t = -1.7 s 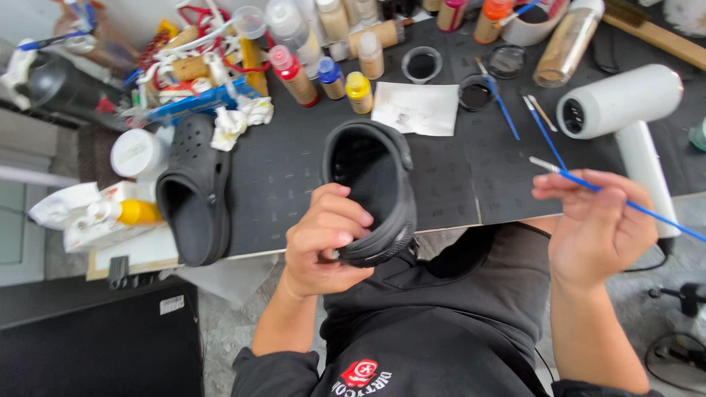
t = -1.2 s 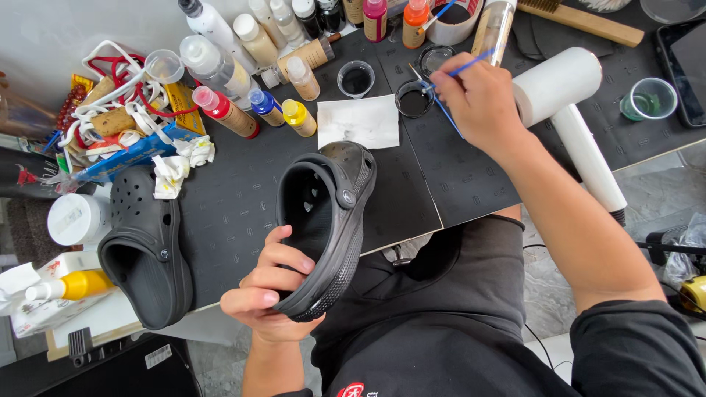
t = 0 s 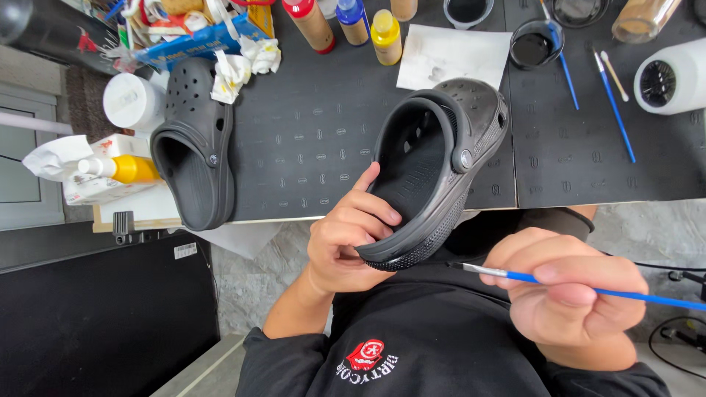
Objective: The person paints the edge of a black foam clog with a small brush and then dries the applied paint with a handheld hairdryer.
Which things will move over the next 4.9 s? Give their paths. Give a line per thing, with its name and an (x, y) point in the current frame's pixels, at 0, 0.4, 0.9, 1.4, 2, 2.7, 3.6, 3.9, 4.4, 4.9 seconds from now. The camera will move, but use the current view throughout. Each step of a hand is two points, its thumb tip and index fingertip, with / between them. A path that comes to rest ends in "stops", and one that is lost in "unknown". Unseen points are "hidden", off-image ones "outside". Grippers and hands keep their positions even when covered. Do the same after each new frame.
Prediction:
blue flat-tipped paintbrush: (579, 288) (569, 268) (569, 271) (567, 307) (578, 309) (591, 305) (596, 289) (585, 298) (575, 288) (579, 268)
left hand: (409, 255)/(370, 238) (409, 267)/(372, 249) (408, 268)/(371, 252) (415, 265)/(374, 250) (416, 261)/(383, 247) (406, 258)/(375, 242) (407, 263)/(375, 244) (412, 263)/(377, 245) (420, 266)/(381, 249) (418, 272)/(379, 252)
right hand: (590, 297)/(556, 262) (558, 268)/(533, 246) (574, 280)/(550, 255) (562, 306)/(536, 275) (551, 306)/(529, 271) (543, 294)/(526, 263) (569, 289)/(547, 250) (543, 286)/(526, 256) (545, 285)/(532, 248) (566, 272)/(541, 239)

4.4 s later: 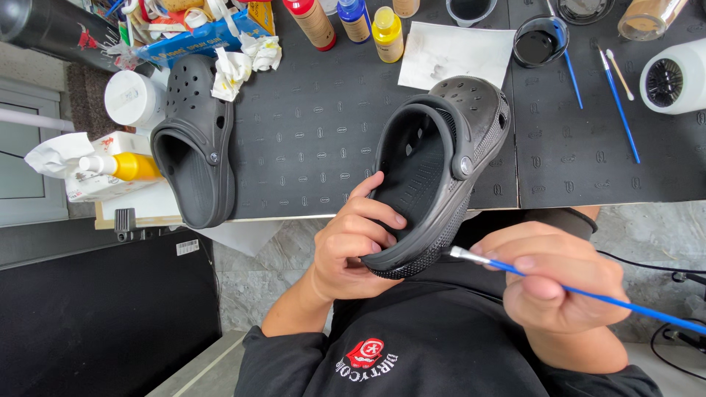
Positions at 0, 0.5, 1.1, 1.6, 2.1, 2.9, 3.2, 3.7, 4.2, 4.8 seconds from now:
blue flat-tipped paintbrush: (574, 290) (578, 271) (589, 288) (594, 298) (594, 294) (565, 313) (524, 332) (584, 304) (596, 274) (585, 301)
right hand: (543, 287)/(531, 249) (564, 274)/(540, 240) (537, 282)/(528, 255) (554, 301)/(538, 262) (575, 287)/(543, 263) (541, 309)/(533, 273) (527, 362)/(515, 307) (541, 292)/(525, 265) (569, 265)/(543, 246) (542, 289)/(530, 265)

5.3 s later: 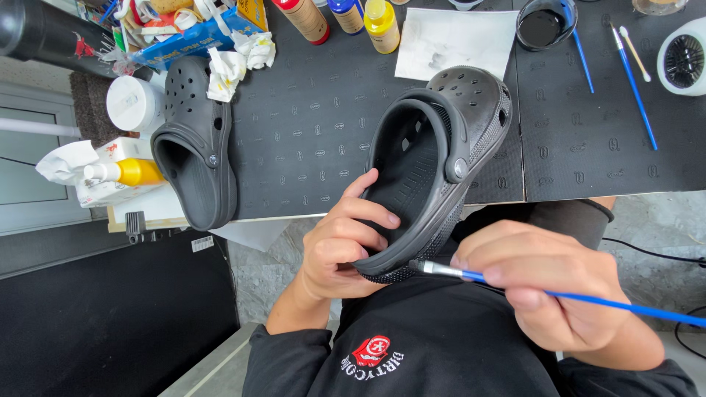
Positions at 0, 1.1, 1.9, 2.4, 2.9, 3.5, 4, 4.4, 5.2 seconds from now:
black foam clog: (435, 174) (426, 178) (438, 180) (441, 181) (446, 183) (440, 187) (441, 184) (447, 178) (426, 171)
blue flat-tipped paintbrush: (560, 294) (545, 324) (556, 318) (560, 329) (559, 357) (605, 311) (641, 296) (646, 272) outside
left hand: (409, 266)/(362, 254) (413, 267)/(371, 243) (428, 268)/(400, 258) (426, 268)/(410, 261) (443, 276)/(422, 263) (441, 274)/(424, 261) (444, 277)/(415, 257) (437, 270)/(396, 248) (398, 261)/(354, 234)
right hand: (520, 281)/(504, 268) (525, 306)/(520, 283) (574, 345)/(555, 289) (571, 344)/(558, 290) (585, 381)/(560, 326) (625, 326)/(616, 283) (669, 308)/(628, 270) (620, 264)/(583, 239) outside/(698, 70)

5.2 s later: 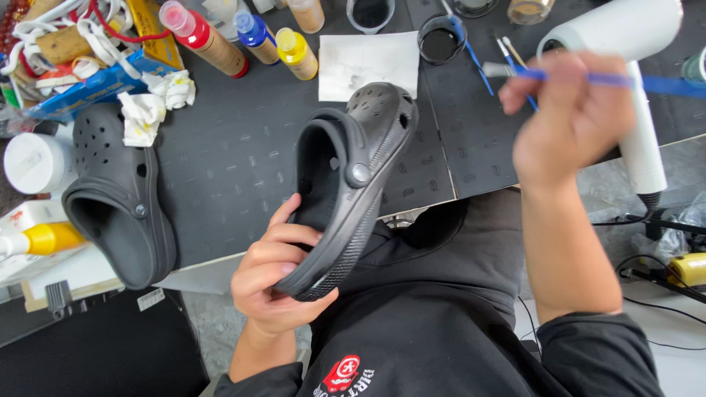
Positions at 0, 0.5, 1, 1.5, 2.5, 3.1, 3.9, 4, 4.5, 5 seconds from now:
black foam clog: (350, 191) (331, 186) (328, 184) (327, 192) (334, 196) (335, 195) (344, 192) stops
blue flat-tipped paintbrush: (596, 79) outside (464, 4) (525, 9) (464, 251) (462, 248) (477, 274) (474, 264) (482, 257) (471, 296)
left hand: (339, 282)/(288, 265) (319, 269)/(255, 258) (316, 267)/(252, 252) (319, 276)/(264, 258) (337, 281)/(284, 267) (340, 283)/(285, 267) (347, 281)/(294, 267) stops
right hand: (567, 63)/(549, 76) (442, 15)/(455, 24) (447, 16)/(453, 25) (494, 22)/(489, 29) (446, 257)/(427, 248) (442, 251)/(425, 239) (473, 274)/(447, 259) (446, 264)/(428, 254) (452, 256)/(437, 242) (439, 288)/(431, 258)

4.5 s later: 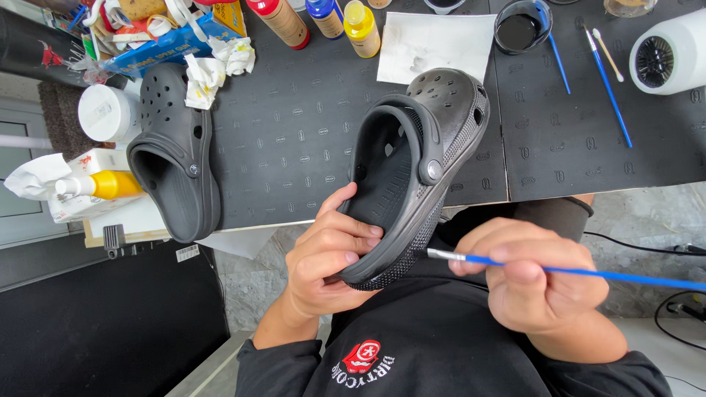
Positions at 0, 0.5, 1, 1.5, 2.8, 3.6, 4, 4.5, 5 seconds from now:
blue flat-tipped paintbrush: (563, 271) (546, 313) (518, 334) (545, 322) (573, 254) (570, 251) (572, 238) (581, 257) (586, 248)
right hand: (527, 265)/(507, 247) (509, 297)/(501, 263) (485, 329)/(489, 297) (493, 310)/(477, 288) (531, 238)/(509, 223) (531, 246)/(506, 225) (531, 226)/(509, 219) (540, 250)/(516, 240) (528, 234)/(511, 219)

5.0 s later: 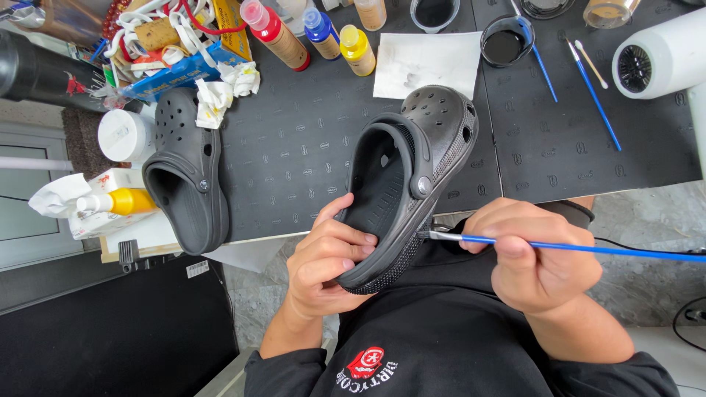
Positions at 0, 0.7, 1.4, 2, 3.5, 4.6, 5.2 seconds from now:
black foam clog: (406, 189) (403, 193) (397, 190) (398, 185) (396, 182) (394, 187) (391, 186)
blue flat-tipped paintbrush: (563, 246) (509, 314) (524, 294) (522, 336) (561, 250) (653, 126) outside
left hand: (395, 269)/(345, 260) (380, 271)/(339, 266) (387, 273)/(341, 255) (384, 277)/(339, 250) (379, 274)/(334, 250) (377, 271)/(335, 251) (368, 267)/(336, 249)
right hand: (508, 234)/(495, 221) (475, 324)/(475, 284) (501, 285)/(484, 251) (492, 338)/(465, 297) (520, 241)/(498, 223) (616, 106)/(619, 111) (520, 13)/(539, 22)

